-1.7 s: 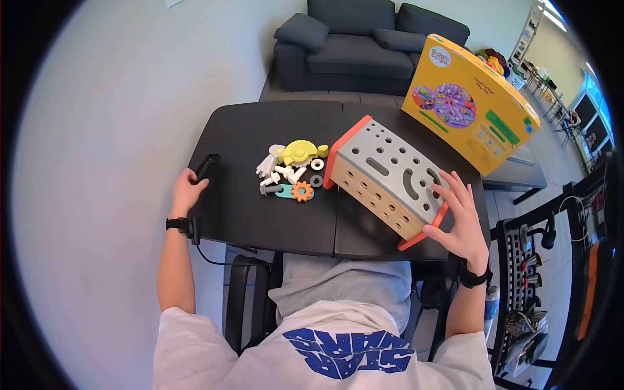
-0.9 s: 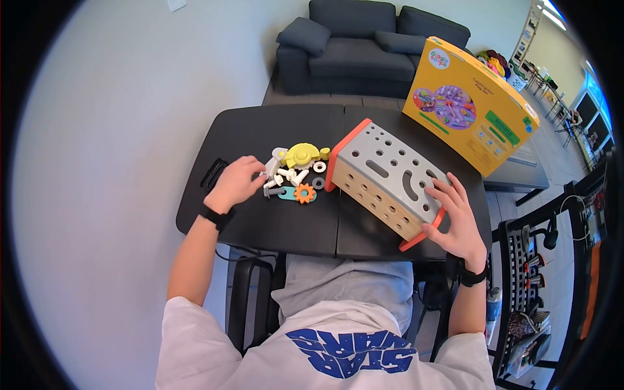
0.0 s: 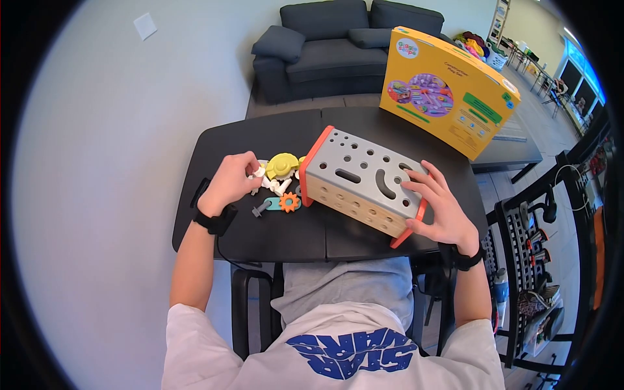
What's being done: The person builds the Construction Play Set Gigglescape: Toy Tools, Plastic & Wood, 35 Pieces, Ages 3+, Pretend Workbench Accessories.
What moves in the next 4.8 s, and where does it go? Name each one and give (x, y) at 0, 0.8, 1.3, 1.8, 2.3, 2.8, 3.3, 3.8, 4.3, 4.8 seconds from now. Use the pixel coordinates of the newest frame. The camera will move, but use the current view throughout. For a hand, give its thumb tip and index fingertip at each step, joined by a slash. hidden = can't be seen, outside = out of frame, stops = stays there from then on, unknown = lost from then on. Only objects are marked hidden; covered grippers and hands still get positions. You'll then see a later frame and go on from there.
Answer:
white toy bolt: (258, 173) (390, 185) (414, 196) (421, 196) hidden hidden hidden (418, 198) hidden hidden
left hand: (260, 178)/(253, 168) (401, 185)/(386, 173) (415, 203)/(418, 192) (427, 205)/(430, 190) (413, 208)/(425, 204) (410, 217)/(412, 208) (412, 202)/(416, 200) (408, 199)/(413, 192) (424, 214)/(428, 208) (415, 204)/(424, 201)

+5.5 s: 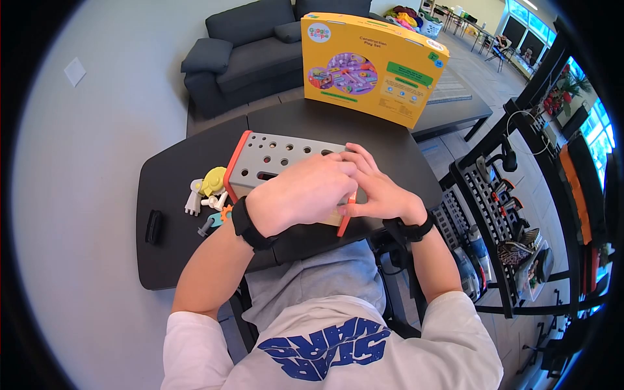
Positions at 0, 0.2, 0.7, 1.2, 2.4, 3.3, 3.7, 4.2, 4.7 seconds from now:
left hand: (334, 195)/(340, 192) (339, 208)/(344, 203) (333, 195)/(343, 190) (335, 186)/(338, 180) (341, 197)/(342, 191) (339, 197)/(344, 191) (347, 193)/(351, 188) (338, 198)/(341, 189) (343, 190)/(345, 181)

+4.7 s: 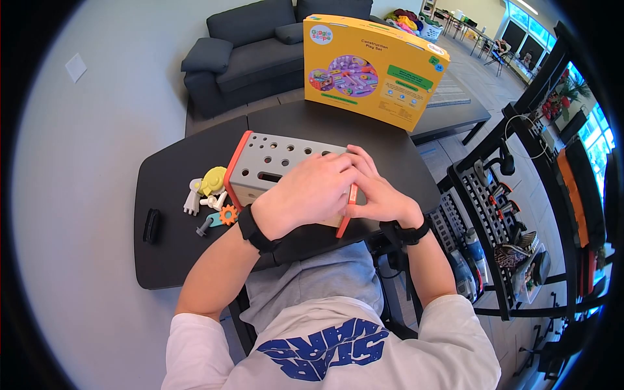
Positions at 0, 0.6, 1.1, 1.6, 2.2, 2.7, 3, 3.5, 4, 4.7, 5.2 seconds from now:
wooden toy toolbox with red ends: (290, 178) (290, 178) (290, 179) (290, 178) (290, 179) (293, 178) (297, 172) (302, 166) (300, 165) (303, 167) (305, 164)
white toy bolt: hidden hidden (340, 194) (342, 189) (343, 190) (353, 155) stops
gray toy bolt: (204, 227) (204, 227) (204, 227) (204, 227) (204, 227) (204, 227) (204, 227) (199, 230) (211, 232) (305, 220) (327, 195)
left hand: (344, 191)/(346, 182) (344, 206)/(346, 199) (337, 190)/(340, 187) (336, 185)/(333, 182) (338, 189)/(334, 184) (296, 175)/(289, 166) (211, 181)/(206, 177) (197, 237)/(199, 226) (209, 236)/(208, 227) (292, 238)/(290, 224) (258, 191)/(256, 174)
right hand: (340, 211)/(335, 169) (344, 208)/(334, 171) (339, 212)/(334, 168) (340, 212)/(333, 168) (339, 211)/(334, 168) (346, 201)/(335, 166) (356, 181)/(346, 158) (361, 166)/(359, 147) (353, 179)/(351, 159) (314, 237)/(308, 221) (333, 203)/(333, 189)

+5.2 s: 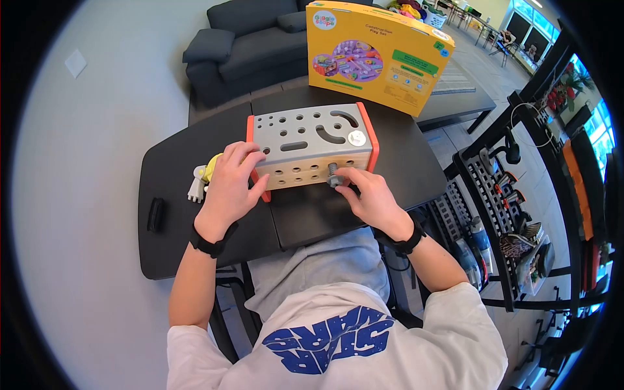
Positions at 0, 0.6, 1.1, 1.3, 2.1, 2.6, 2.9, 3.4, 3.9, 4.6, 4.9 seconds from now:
wooden toy toolbox with red ends: (311, 146) (312, 152) (326, 168) (325, 166) (342, 167) (334, 179) (324, 180) stops
gray toy bolt: (333, 176) (342, 166) (303, 164) stops
gray toy nut: (242, 186) (242, 186) (242, 186) (242, 186) (242, 186) (242, 186) (242, 186) (259, 165) (282, 138) (344, 132) (333, 145)
left hand: (263, 174)/(261, 156) (279, 190)/(274, 166) (292, 214)/(309, 195) (296, 212)/(309, 195) (308, 224)/(297, 204) (306, 238)/(294, 224) (251, 197)/(241, 186) (245, 185)/(243, 180) (285, 142)/(280, 133) (280, 155)/(277, 150) (290, 164)/(291, 160)
right hand: (340, 185)/(339, 172) (346, 172)/(367, 175) (377, 170)/(387, 166) (374, 163)/(377, 158) (368, 81)/(370, 77) (307, 104)/(311, 101) (288, 112)/(294, 110) (309, 116)/(307, 104) (286, 140)/(286, 129) (347, 128)/(348, 125) (331, 155)/(331, 155)

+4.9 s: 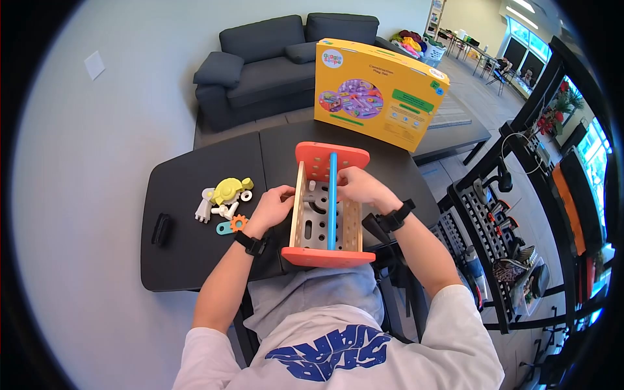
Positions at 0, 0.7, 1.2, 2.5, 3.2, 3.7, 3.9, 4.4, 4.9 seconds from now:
gray toy nut: (335, 178) (315, 198) (312, 200) stops
right hand: (333, 187)/(333, 188) (316, 199)/(320, 190) (314, 197)/(316, 195) (312, 193)/(316, 196) (311, 192)/(313, 194) (310, 194)/(314, 196) (311, 190)/(313, 193) (310, 196)/(313, 194) (312, 202)/(317, 202)

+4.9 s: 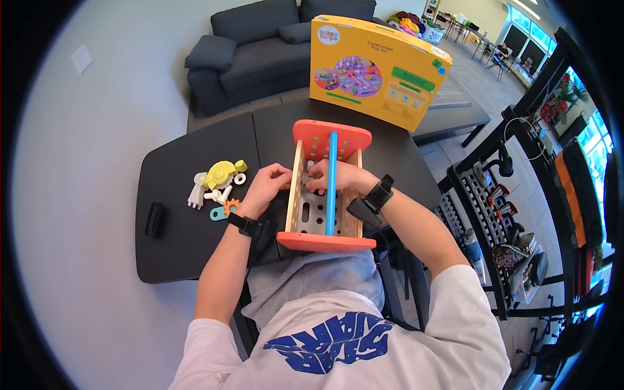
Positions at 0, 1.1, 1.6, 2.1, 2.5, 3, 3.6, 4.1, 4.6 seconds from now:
wooden toy toolbox with red ends: (329, 189) (329, 189) (329, 189) (329, 189) (330, 190) (325, 184) (318, 179) (317, 170) (320, 164)
gray toy bolt: (302, 179) (302, 179) (306, 176) (311, 171) (318, 165) stops
gray toy nut: (306, 180) (306, 179) (308, 180) (311, 174) (318, 164) stops
left hand: (292, 173)/(293, 172) (289, 173)/(290, 173) (293, 176)/(295, 173) (288, 178)/(290, 175) (288, 225)/(296, 202) (276, 221)/(274, 196) (249, 169)/(263, 177) (244, 165)/(258, 163) (243, 161)/(259, 153)
right hand: (308, 183)/(314, 183) (305, 170)/(310, 179) (301, 180)/(307, 182) (305, 173)/(308, 175) (340, 174)/(330, 164) (375, 130)/(372, 131) (373, 146)/(360, 159) (373, 145)/(360, 146) (380, 137)/(370, 133)

